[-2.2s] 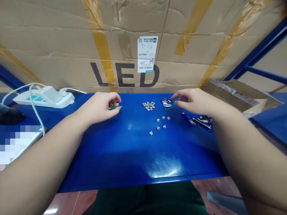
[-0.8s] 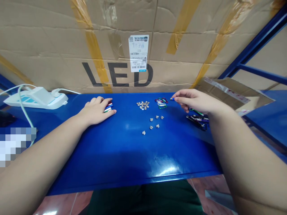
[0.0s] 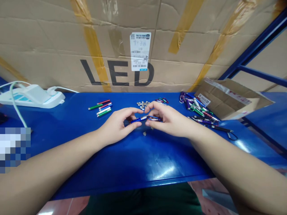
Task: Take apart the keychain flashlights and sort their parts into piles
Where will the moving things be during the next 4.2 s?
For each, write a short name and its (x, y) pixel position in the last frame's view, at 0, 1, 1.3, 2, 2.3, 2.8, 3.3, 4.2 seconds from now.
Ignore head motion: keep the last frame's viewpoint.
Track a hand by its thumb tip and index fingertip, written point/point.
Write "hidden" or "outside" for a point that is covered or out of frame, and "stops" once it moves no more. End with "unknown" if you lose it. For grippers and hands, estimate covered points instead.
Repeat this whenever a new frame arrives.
blue flashlight body: (139, 119) (135, 121) (136, 122) (133, 120) (133, 112) (133, 113) (137, 119) (141, 123)
blue carabiner clip: (155, 119) (151, 117) (150, 117) (155, 110) (164, 103) (166, 109) hidden hidden
silver end cap: (148, 118) (147, 118) (146, 118) (142, 117) (139, 109) (141, 111) (146, 119) (148, 123)
left hand: (141, 123)/(143, 113) (138, 123)/(143, 117) (139, 124)/(143, 119) (137, 120)/(140, 118) (134, 111)/(136, 110) (135, 113)/(136, 111) (140, 121)/(139, 119) (141, 120)/(139, 127)
right hand: (146, 125)/(146, 117) (151, 120)/(156, 122) (152, 119)/(155, 122) (157, 112)/(159, 114) (162, 101)/(167, 106) (171, 110)/(171, 108) (144, 121)/(148, 126) (145, 125)/(149, 130)

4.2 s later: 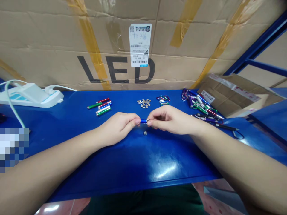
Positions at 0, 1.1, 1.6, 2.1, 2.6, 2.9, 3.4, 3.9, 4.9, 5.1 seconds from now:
blue flashlight body: (141, 122) (142, 120) (141, 121) (135, 116) (134, 116) (136, 115) (142, 120) (126, 107) stops
silver end cap: (148, 122) (148, 121) (149, 121) (160, 123) (169, 122) stops
bunch of button batteries: hidden hidden hidden hidden hidden (144, 116) (146, 130) (143, 108) stops
left hand: (141, 119)/(139, 127) (143, 117)/(140, 126) (142, 117)/(139, 126) (140, 117)/(140, 117) (140, 119)/(139, 116) (139, 118)/(141, 115) (140, 120)/(145, 122) (124, 108)/(130, 107) (125, 110)/(130, 109) (125, 110)/(130, 109)
right hand: (145, 125)/(150, 129) (147, 122)/(150, 125) (150, 122)/(153, 126) (160, 120)/(164, 125) (167, 117)/(173, 120) (147, 106)/(142, 116) (141, 112)/(136, 124) (151, 113)/(144, 112) (152, 110)/(146, 108) (154, 104)/(146, 103)

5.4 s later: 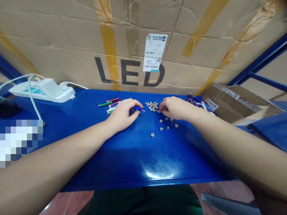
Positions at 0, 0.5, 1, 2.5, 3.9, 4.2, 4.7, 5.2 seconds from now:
blue flashlight body: (138, 109) (138, 109) (138, 109) (138, 109) (145, 115) (136, 106) (135, 110) (136, 111)
button battery: hidden hidden hidden hidden (145, 124) (151, 116) (158, 106) (160, 107)
left hand: (138, 111)/(142, 109) (138, 111)/(142, 110) (138, 111)/(142, 109) (138, 112)/(142, 110) (147, 111)/(147, 114) (135, 98)/(137, 102) (137, 101)/(137, 106) (138, 103)/(137, 107)
right hand: (166, 110)/(161, 113) (164, 110)/(157, 111) (164, 110)/(155, 107) (160, 111)/(157, 112) (144, 108)/(138, 114) (152, 121)/(143, 117) (163, 107)/(158, 107) (163, 109)/(161, 108)

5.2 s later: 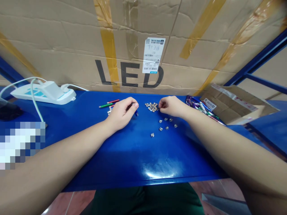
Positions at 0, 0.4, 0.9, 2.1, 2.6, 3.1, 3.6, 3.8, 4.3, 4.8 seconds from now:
blue flashlight body: (136, 112) (136, 112) (136, 113) (121, 110) stops
black flashlight body: (202, 125) (202, 125) (202, 125) (202, 125) (202, 125) (200, 123) (202, 100) (189, 97) (159, 115) (159, 119)
black carabiner clip: hidden hidden hidden (212, 131) (212, 131) (206, 123) (199, 113) (183, 107) hidden hidden
silver end cap: hidden hidden hidden hidden hidden hidden (198, 108) (185, 104) (177, 111) (169, 118)
left hand: (138, 104)/(137, 108) (138, 104)/(138, 108) (138, 105)/(137, 109) (121, 111)/(119, 109) (126, 110)/(121, 95) (127, 108)/(122, 97) (134, 110)/(131, 95) (148, 120)/(150, 105) (162, 120)/(163, 112) (158, 121)/(158, 120)
right hand: (163, 110)/(160, 109) (161, 111)/(158, 111) (161, 109)/(159, 110) (191, 107)/(191, 106) (205, 115)/(208, 117) (197, 123)/(199, 123) (204, 94)/(202, 96) (190, 90)/(189, 95) (160, 122)/(156, 118) (159, 122)/(158, 117)

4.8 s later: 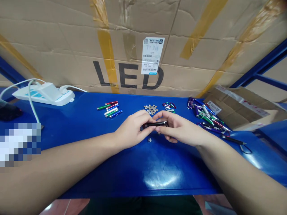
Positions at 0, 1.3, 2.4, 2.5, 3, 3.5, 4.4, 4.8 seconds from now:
black flashlight body: (155, 124) (147, 125) (142, 122) (143, 123) (150, 132) (145, 125) (146, 132) (148, 133)
silver end cap: (165, 124) (156, 125) hidden hidden hidden hidden (152, 123) (154, 124)
left hand: (155, 126)/(154, 125) (156, 127)/(152, 128) (153, 120)/(152, 119) (155, 122)/(153, 120) (159, 126)/(157, 117) (157, 127)/(155, 116) (158, 122)/(153, 118) (161, 126)/(156, 119)
right hand: (154, 128)/(155, 121) (157, 125)/(156, 120) (159, 122)/(156, 121) (159, 122)/(154, 120) (161, 121)/(157, 120) (157, 124)/(161, 126) (158, 121)/(156, 118) (160, 120)/(158, 119)

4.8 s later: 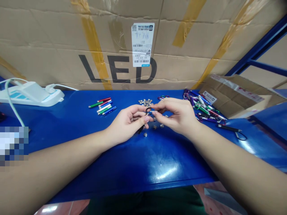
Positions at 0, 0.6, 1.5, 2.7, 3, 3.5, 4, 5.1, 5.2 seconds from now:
black flashlight body: (141, 127) (146, 128) (132, 111) (136, 117) (140, 115) (148, 122) (143, 116) (137, 116) (136, 116)
black carabiner clip: (151, 111) (146, 107) (165, 103) (170, 104) hidden hidden hidden hidden hidden
silver end cap: (147, 118) (146, 117) hidden (147, 116) (151, 114) (153, 122) (150, 116) (159, 115) (161, 116)
left hand: (154, 118)/(150, 112) (154, 121)/(144, 112) (146, 109)/(144, 105) (148, 117)/(146, 116) (147, 118)/(148, 113) (149, 120)/(149, 123) (148, 110)/(142, 121) (151, 117)/(148, 117) (151, 117)/(149, 116)
right hand: (153, 112)/(151, 112) (149, 107)/(150, 105) (163, 98)/(162, 101) (173, 104)/(170, 102) (152, 116)/(153, 117) (151, 126)/(154, 127) (150, 117)/(153, 119) (161, 114)/(159, 116) (164, 116)/(161, 118)

